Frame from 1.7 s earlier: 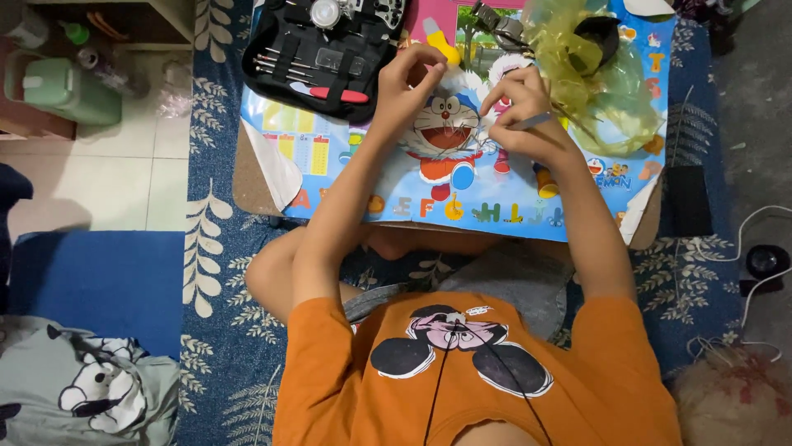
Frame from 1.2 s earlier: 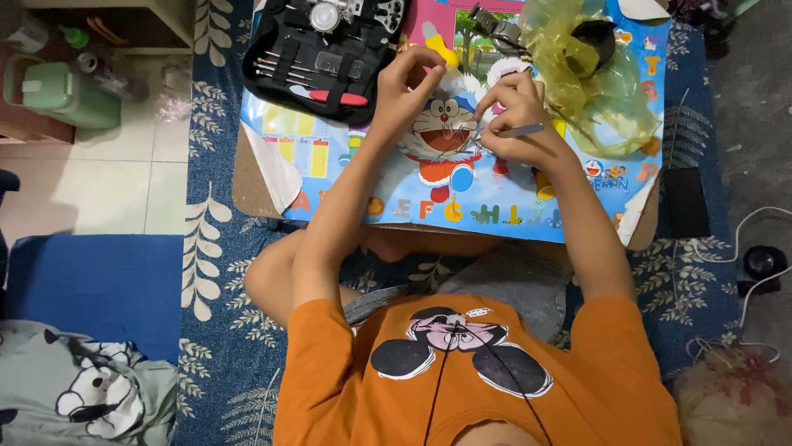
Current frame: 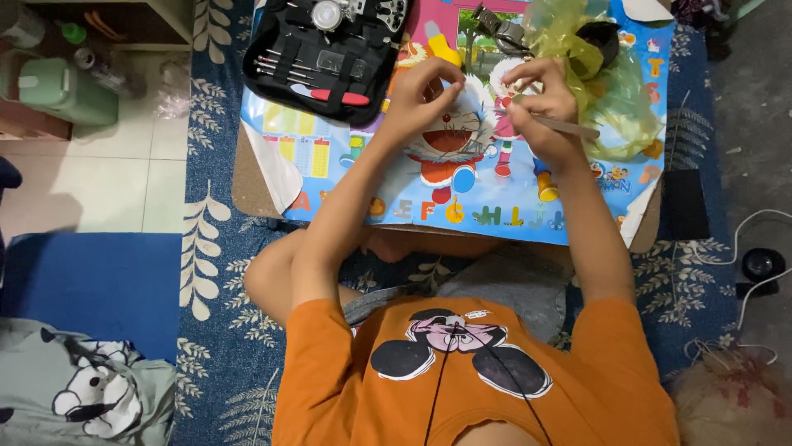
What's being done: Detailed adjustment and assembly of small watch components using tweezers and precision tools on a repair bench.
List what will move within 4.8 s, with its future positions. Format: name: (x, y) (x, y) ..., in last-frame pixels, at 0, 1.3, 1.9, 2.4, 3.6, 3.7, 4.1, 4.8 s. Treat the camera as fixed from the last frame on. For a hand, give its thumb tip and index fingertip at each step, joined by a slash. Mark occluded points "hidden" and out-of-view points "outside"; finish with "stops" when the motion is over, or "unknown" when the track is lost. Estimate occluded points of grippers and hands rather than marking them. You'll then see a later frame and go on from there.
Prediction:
metal tweezers: (549, 121) (521, 130) (515, 137) (549, 120) (546, 86) (550, 103) (540, 97) (520, 92)
right hand: (509, 109)/(509, 126) (497, 126)/(504, 141) (492, 131)/(501, 139) (510, 122)/(506, 136) (529, 79)/(518, 63) (528, 74)/(548, 29) (509, 85)/(513, 73) (492, 95)/(491, 99)

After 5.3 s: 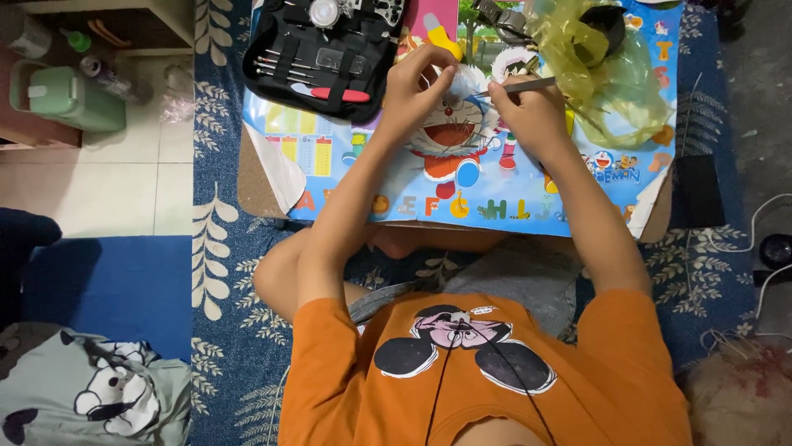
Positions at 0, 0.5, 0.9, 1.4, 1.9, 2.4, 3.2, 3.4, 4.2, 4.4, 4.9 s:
metal tweezers: (520, 87) (516, 88) (511, 92) (534, 91) (534, 89) (544, 79) (509, 104) (509, 103) (508, 104) (507, 103) (516, 93)
right hand: (495, 86)/(496, 101) (493, 90)/(492, 92) (490, 94)/(492, 92) (503, 80)/(498, 76) (512, 82)/(507, 100) (513, 88)/(512, 99) (485, 118)/(483, 117) (484, 118)/(484, 115) (486, 116)/(486, 119) (487, 114)/(487, 117) (495, 103)/(496, 106)

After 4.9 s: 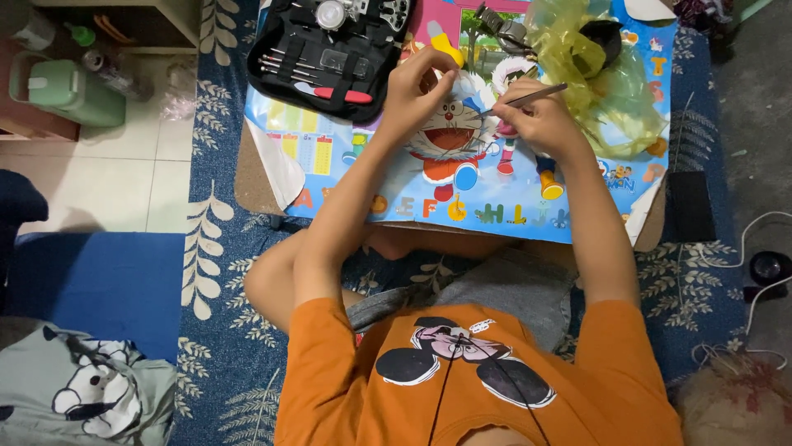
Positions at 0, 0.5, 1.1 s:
metal tweezers: (519, 102) (540, 83) (554, 83)
right hand: (498, 111)/(498, 113) (525, 84)/(516, 87) (536, 83)/(527, 92)

